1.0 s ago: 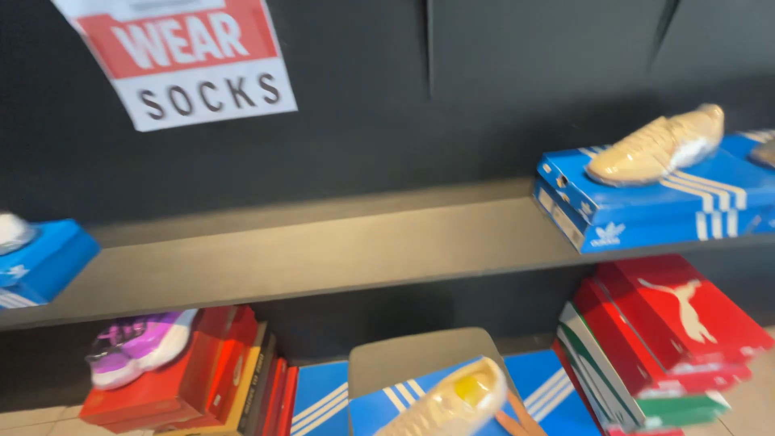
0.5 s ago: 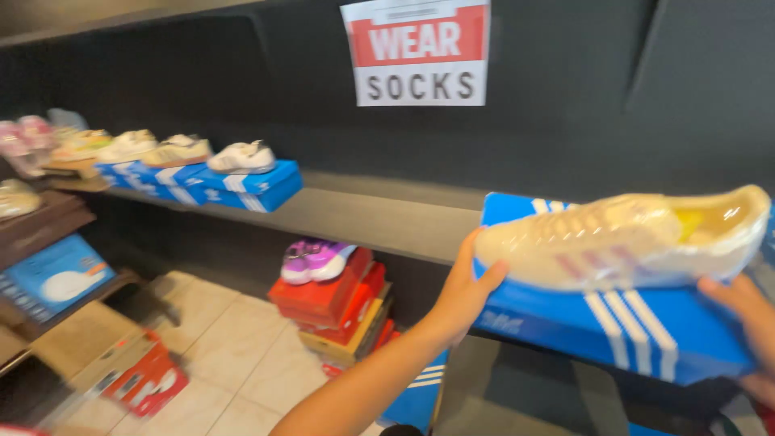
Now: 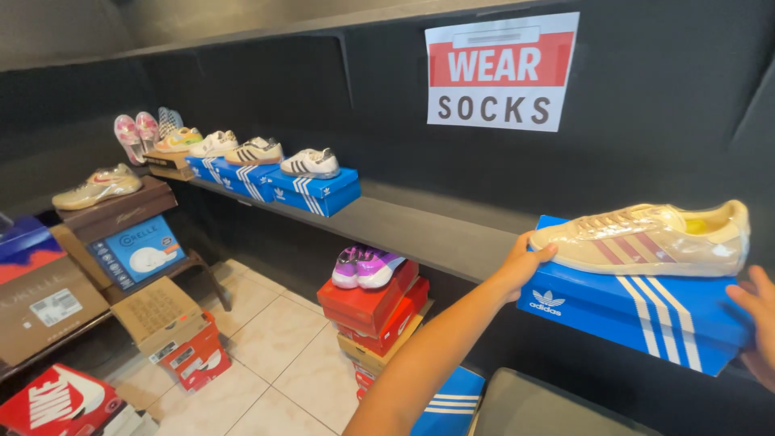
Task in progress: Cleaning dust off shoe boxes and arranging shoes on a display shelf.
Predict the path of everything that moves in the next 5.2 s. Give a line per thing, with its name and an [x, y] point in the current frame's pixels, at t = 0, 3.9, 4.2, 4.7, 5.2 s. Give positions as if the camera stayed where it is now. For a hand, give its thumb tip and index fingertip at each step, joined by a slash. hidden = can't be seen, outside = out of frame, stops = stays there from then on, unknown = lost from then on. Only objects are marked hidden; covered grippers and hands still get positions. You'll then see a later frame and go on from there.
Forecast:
blue Adidas shoe box: [636, 303] [404, 218] [406, 244] stops
beige sneaker with pink stripes: [639, 242] [407, 182] hidden hidden hidden
left hand: [555, 245]/[543, 235] outside/[462, 408] outside outside outside
right hand: [719, 286]/[722, 269] [409, 226]/[451, 204] [455, 290]/[472, 260] outside outside

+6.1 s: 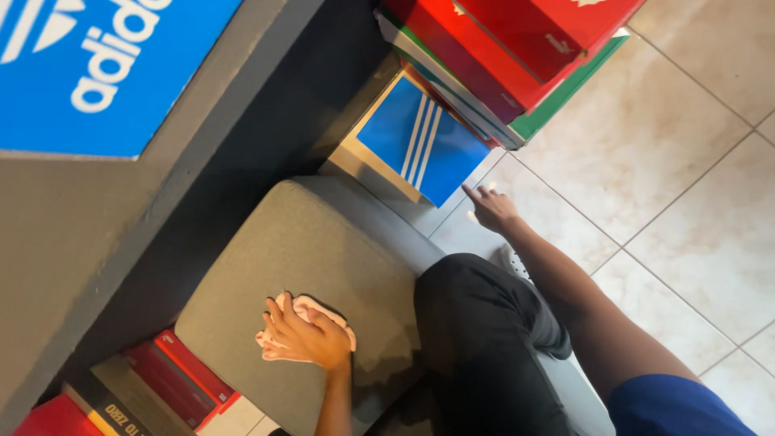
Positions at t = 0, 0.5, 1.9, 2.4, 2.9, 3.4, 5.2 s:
pink cloth: [308, 329] [305, 322] outside outside outside outside [355, 266]
blue Adidas shoe box: [420, 142] [420, 142] [302, 410] outside outside outside [290, 409]
left hand: [306, 311]/[287, 296] [306, 308]/[290, 294] outside outside outside outside [294, 388]/[255, 372]
right hand: [476, 206]/[462, 183] [473, 194]/[459, 181] [392, 335]/[391, 333] outside/[392, 420] outside [381, 424]/[379, 402] [340, 247]/[337, 243]

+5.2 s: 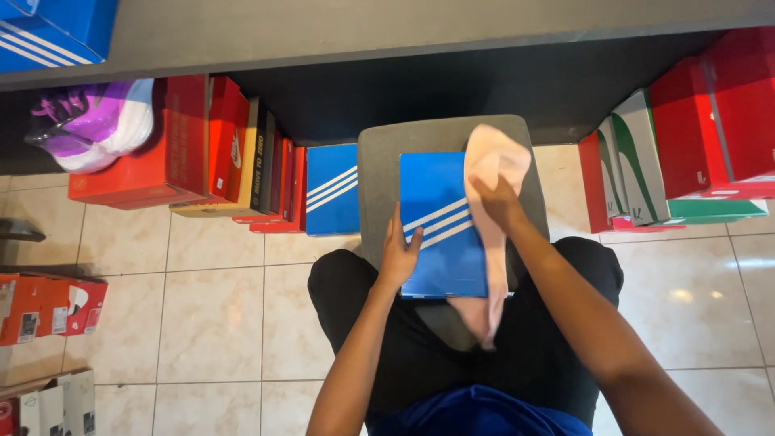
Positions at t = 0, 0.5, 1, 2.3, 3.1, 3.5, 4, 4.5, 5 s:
pink cloth: [494, 200] [476, 251] [454, 179] [484, 202] [456, 228] [459, 203] [508, 218] [525, 270] [521, 205]
blue Adidas shoe box: [446, 224] [452, 223] [456, 240] [435, 231] [433, 222] [435, 240] [453, 233] [455, 226] [450, 230]
left hand: [421, 229]/[397, 201] [392, 225]/[387, 208] [422, 276]/[395, 246] [356, 215]/[340, 197] [363, 244]/[361, 228] [414, 266]/[393, 232] [426, 278]/[412, 239] [415, 201]/[409, 177] [405, 239]/[395, 228]
right hand: [493, 181]/[483, 181] [467, 276]/[472, 244] [417, 184]/[431, 156] [381, 178]/[403, 193] [383, 268]/[366, 240] [360, 197]/[378, 194] [488, 189]/[505, 167] [501, 236]/[535, 236] [474, 169]/[494, 170]

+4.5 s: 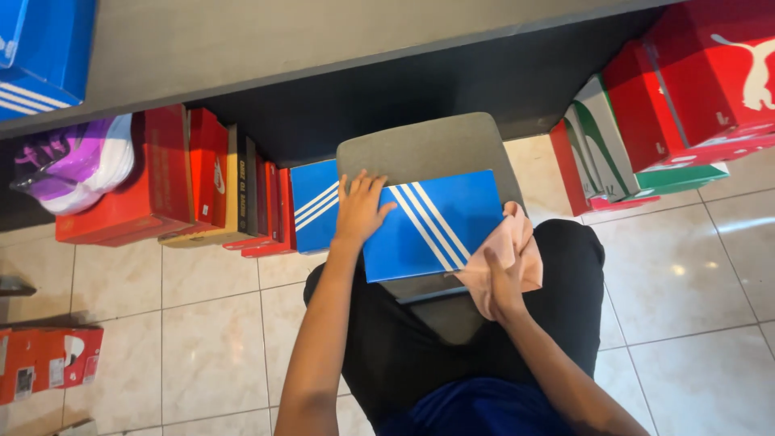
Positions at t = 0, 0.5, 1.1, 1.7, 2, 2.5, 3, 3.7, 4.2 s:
pink cloth: [506, 260] [496, 199] [465, 255] [470, 182] [479, 228] [443, 265] [435, 182] [482, 283] [473, 183]
blue Adidas shoe box: [434, 225] [431, 231] [425, 224] [431, 232] [431, 227] [431, 219] [435, 241] [436, 228] [418, 223]
left hand: [395, 207]/[387, 184] [389, 244]/[378, 235] [364, 249]/[377, 228] [393, 250]/[378, 227] [392, 247]/[379, 224] [353, 247]/[380, 223] [390, 248]/[373, 228] [391, 247]/[385, 229] [433, 286]/[437, 260]
right hand: [478, 230]/[512, 228] [447, 169]/[468, 169] [413, 324]/[403, 289] [435, 162]/[451, 151] [457, 223]/[473, 211] [401, 306]/[388, 274] [383, 200]/[383, 182] [469, 270]/[486, 257] [451, 172]/[471, 167]

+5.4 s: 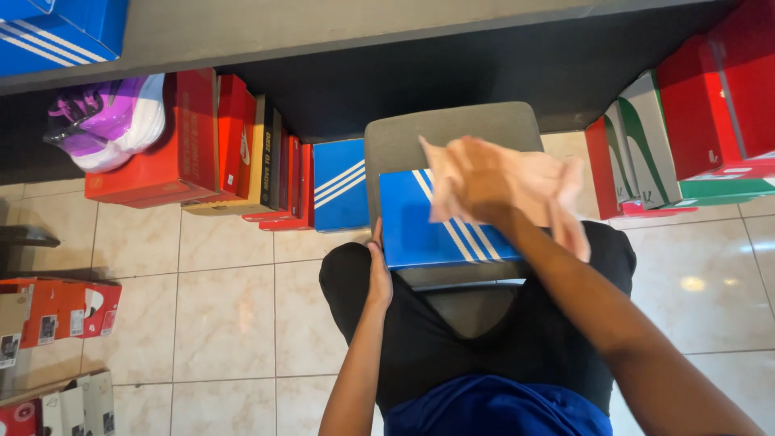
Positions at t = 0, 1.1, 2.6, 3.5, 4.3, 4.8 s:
pink cloth: [506, 188] [551, 228] [464, 202] [487, 261] [505, 188] [519, 237]
left hand: [369, 241]/[378, 216] [399, 242]/[378, 219] [422, 249]/[408, 230] [399, 252]/[410, 226] [422, 251]/[412, 231] [450, 276]/[428, 253]
right hand: [446, 179]/[438, 152] [517, 216]/[528, 211] [413, 221]/[409, 203] [454, 306]/[449, 285] [491, 183]/[508, 172] [504, 229]/[523, 221]

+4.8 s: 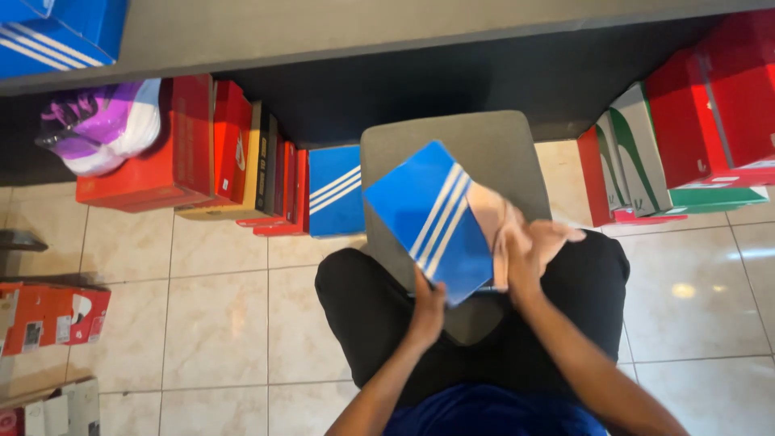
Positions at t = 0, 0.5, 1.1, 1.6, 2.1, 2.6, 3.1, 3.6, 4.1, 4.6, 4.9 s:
pink cloth: [515, 236] [510, 188] [520, 224] [512, 221] [510, 224] [450, 219] [555, 228] [545, 220] [378, 273] [393, 228] [366, 197]
blue Adidas shoe box: [438, 223] [435, 218] [440, 237] [436, 233] [432, 225] [459, 229] [460, 225] [475, 242] [425, 229] [415, 244] [417, 245]
left hand: [445, 274]/[423, 251] [386, 223]/[359, 193] [386, 227]/[373, 210] [382, 227]/[369, 213] [383, 241]/[371, 224] [378, 256]/[386, 244] [410, 202]/[407, 179] [432, 273]/[428, 264] [316, 260]/[324, 249] [313, 294]/[337, 281] [313, 296]/[339, 280]
right hand: [501, 228]/[519, 221] [487, 177]/[500, 174] [501, 206]/[523, 203] [501, 213]/[509, 212] [506, 255]/[518, 242] [392, 265]/[379, 241] [551, 249]/[556, 260] [524, 230]/[515, 247] [369, 313]/[367, 302] [369, 185]/[370, 178] [381, 245]/[387, 248]

